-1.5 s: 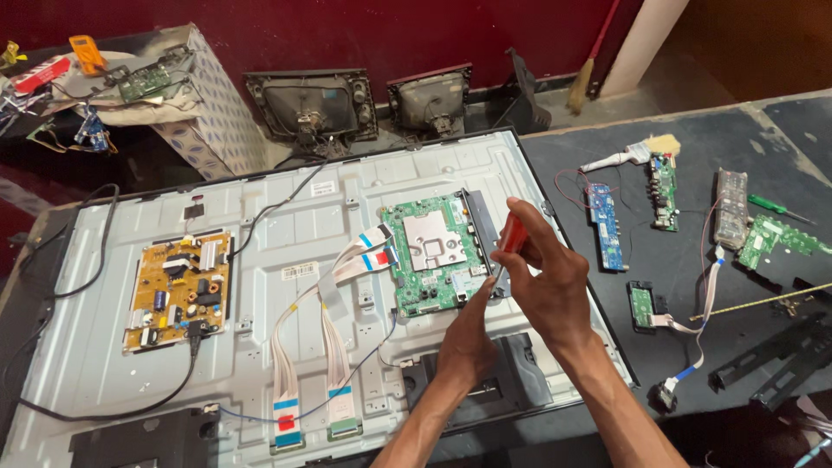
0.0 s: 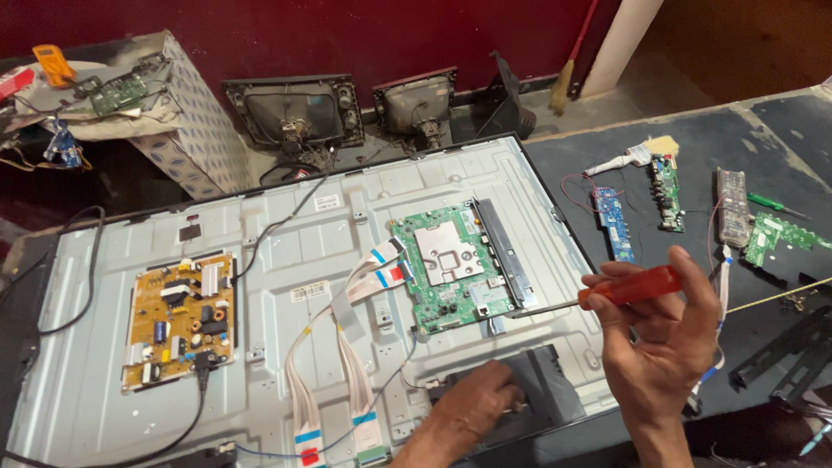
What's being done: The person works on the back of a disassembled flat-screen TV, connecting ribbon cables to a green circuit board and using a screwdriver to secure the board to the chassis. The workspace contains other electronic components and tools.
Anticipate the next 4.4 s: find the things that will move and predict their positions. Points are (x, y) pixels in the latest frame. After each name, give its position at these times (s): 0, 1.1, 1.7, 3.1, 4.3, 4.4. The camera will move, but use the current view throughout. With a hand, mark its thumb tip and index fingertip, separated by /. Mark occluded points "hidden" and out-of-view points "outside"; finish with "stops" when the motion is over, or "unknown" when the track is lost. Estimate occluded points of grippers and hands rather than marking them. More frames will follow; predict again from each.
red-handled screwdriver: (601, 296) (555, 268) (540, 255) (514, 234) (497, 232) (497, 230)
small metal screw: hidden (446, 315) (441, 308) (440, 293) stops
left hand: (514, 404)/(515, 399) (439, 317)/(447, 314) (433, 311)/(441, 309) (426, 296)/(436, 295) stops
right hand: (597, 297)/(675, 249) (559, 270)/(639, 207) (545, 255)/(612, 195) (520, 239)/(574, 162) (506, 237)/(544, 156) (505, 235)/(548, 155)

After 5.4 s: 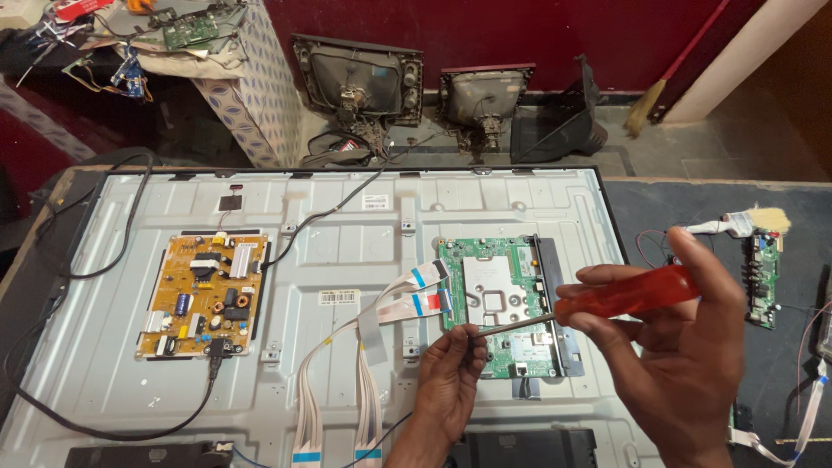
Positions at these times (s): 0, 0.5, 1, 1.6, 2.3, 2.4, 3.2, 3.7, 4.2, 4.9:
red-handled screwdriver: (585, 306) (527, 229) (463, 179) (456, 174) stops
small metal screw: (472, 335) (456, 289) (439, 238) hidden hidden hidden hidden hidden hidden hidden
left hand: (458, 329)/(474, 333) (443, 301)/(445, 285) (419, 262)/(441, 221) (419, 257)/(438, 219) (449, 219)/(452, 209) (456, 223)/(453, 208) (437, 253)/(444, 224) (437, 250)/(441, 228) (429, 250)/(442, 231) (430, 250)/(442, 235)
right hand: (587, 312)/(665, 233) (510, 242)/(560, 162) (448, 189)/(465, 117) (441, 187)/(455, 116) (436, 178)/(455, 110) (438, 174)/(454, 106) (444, 177)/(453, 114) (443, 179)/(455, 114) (442, 179)/(451, 113) (444, 181)/(458, 110)

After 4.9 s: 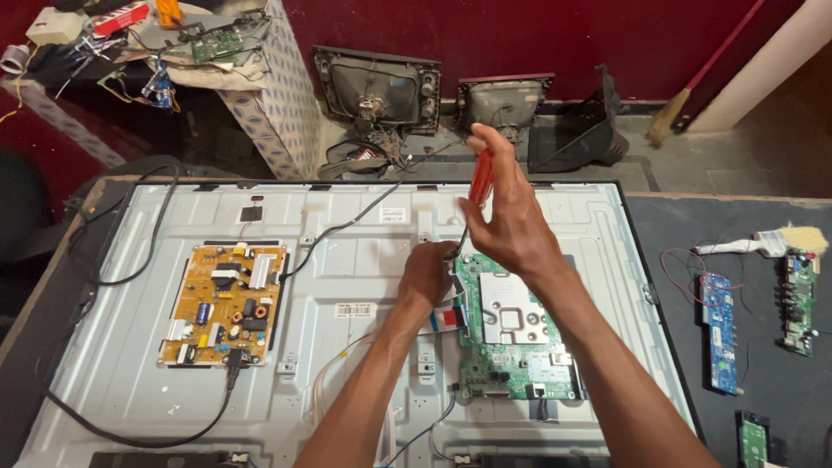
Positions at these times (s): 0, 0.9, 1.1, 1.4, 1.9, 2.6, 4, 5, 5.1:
red-handled screwdriver: (478, 190) (477, 192) (477, 190) (478, 190) (470, 192) (785, 307) (796, 464) (794, 433) (809, 430)
small metal screw: hidden hidden hidden hidden hidden hidden (532, 400) (556, 366) (563, 365)
left hand: (445, 264)/(459, 248) (444, 266)/(458, 250) (445, 265)/(458, 250) (444, 268)/(459, 249) (445, 266)/(457, 250) (495, 378)/(509, 359) (526, 405)/(532, 399) (547, 365)/(550, 362) (554, 364)/(558, 361)
right hand: (461, 198)/(476, 128) (455, 202)/(473, 133) (458, 196)/(470, 129) (458, 198)/(469, 132) (455, 200)/(460, 143) (762, 300)/(824, 272) (807, 458)/outside (820, 438)/outside (831, 427)/outside

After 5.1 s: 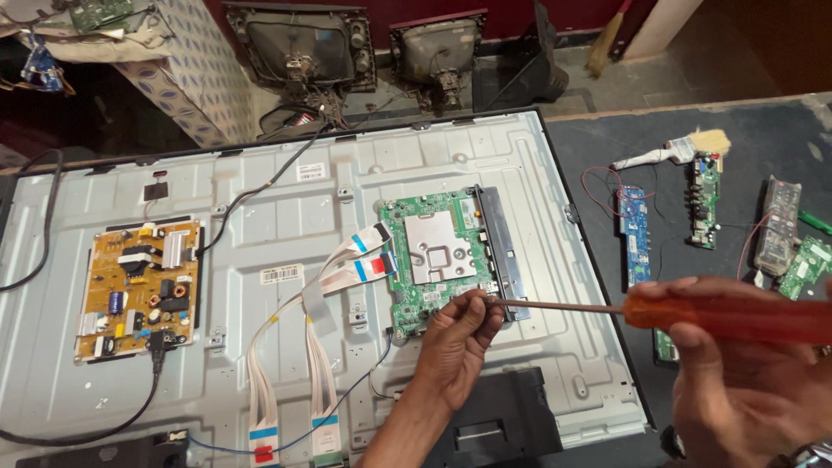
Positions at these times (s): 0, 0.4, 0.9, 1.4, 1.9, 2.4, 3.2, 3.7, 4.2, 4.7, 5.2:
red-handled screwdriver: (663, 312) (663, 264) (519, 121) (510, 122) (495, 112) (486, 114) (487, 127) (486, 131) (490, 129) (494, 136) (574, 97)
small metal screw: (486, 300) (497, 282) (472, 187) (469, 187) (470, 184) hidden hidden hidden hidden hidden hidden
left hand: (477, 301)/(482, 298) (487, 297)/(488, 279) (512, 382)/(513, 363) (506, 381)/(507, 366) (492, 303)/(497, 290) (480, 174)/(474, 168) (467, 188)/(475, 184) (471, 185)/(476, 179) (468, 186)/(476, 182) (461, 198)/(455, 174) (372, 268)/(369, 250)
right hand: (679, 305)/(720, 289) (660, 254)/(749, 206) (509, 123)/(547, 52) (503, 123)/(531, 57) (489, 115)/(503, 43) (473, 134)/(498, 63) (471, 159)/(469, 148) (471, 161)/(469, 151) (474, 159)/(468, 147) (475, 162)/(474, 153) (551, 134)/(544, 125)

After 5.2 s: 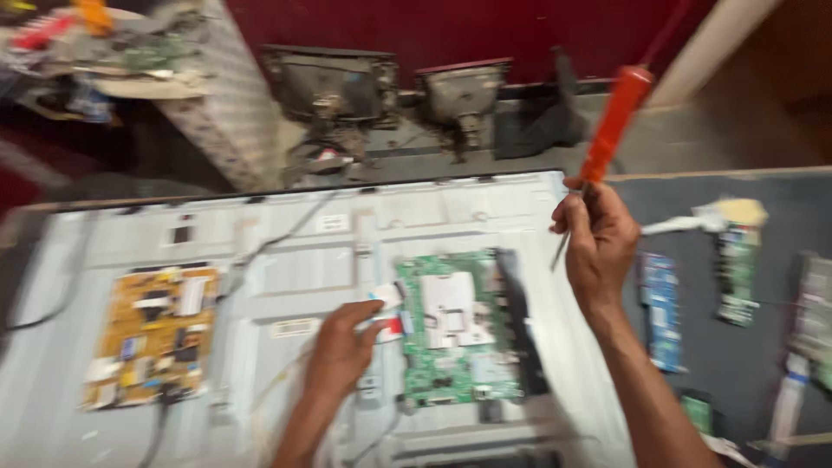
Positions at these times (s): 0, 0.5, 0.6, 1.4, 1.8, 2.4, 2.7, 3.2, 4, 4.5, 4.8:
red-handled screwdriver: (598, 162) (698, 296) (701, 304) (694, 314) stops
white ribbon cable with red and blue end: (386, 330) (362, 339) (359, 340) (359, 337) (347, 328) (343, 321) (345, 321) (354, 320) (363, 320) stops
right hand: (572, 196)/(564, 186) (701, 317)/(708, 312) (705, 328)/(712, 321) (569, 339)/(573, 317) (438, 347)/(406, 327) (412, 326)/(390, 321) (422, 324)/(397, 320) (444, 337)/(431, 322) (445, 340)/(431, 324) (443, 339)/(429, 322) (429, 348)/(417, 326)

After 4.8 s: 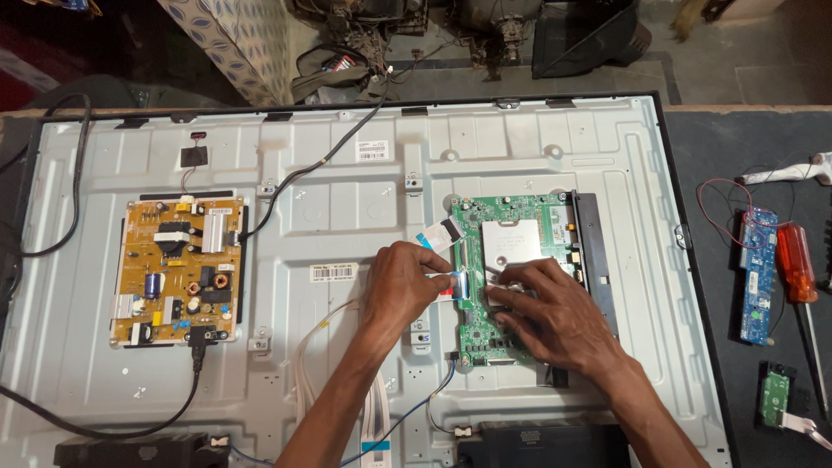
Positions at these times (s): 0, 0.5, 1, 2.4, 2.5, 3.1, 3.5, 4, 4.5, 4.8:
white ribbon cable with black and blue end: (432, 239) (432, 239) (432, 239) (439, 246) (437, 247) (439, 249) (447, 251) stops
left hand: (451, 283)/(447, 272) (453, 281)/(446, 272) (453, 281)/(448, 272) (433, 259)/(447, 234) (433, 259)/(446, 236) (426, 259)/(439, 242) (426, 260)/(446, 249) stops
right hand: (502, 319)/(489, 294) (497, 322)/(478, 292) (492, 324)/(475, 292) (497, 300)/(473, 264) (500, 297)/(471, 263) (501, 268)/(477, 255) (505, 280)/(484, 261) stops

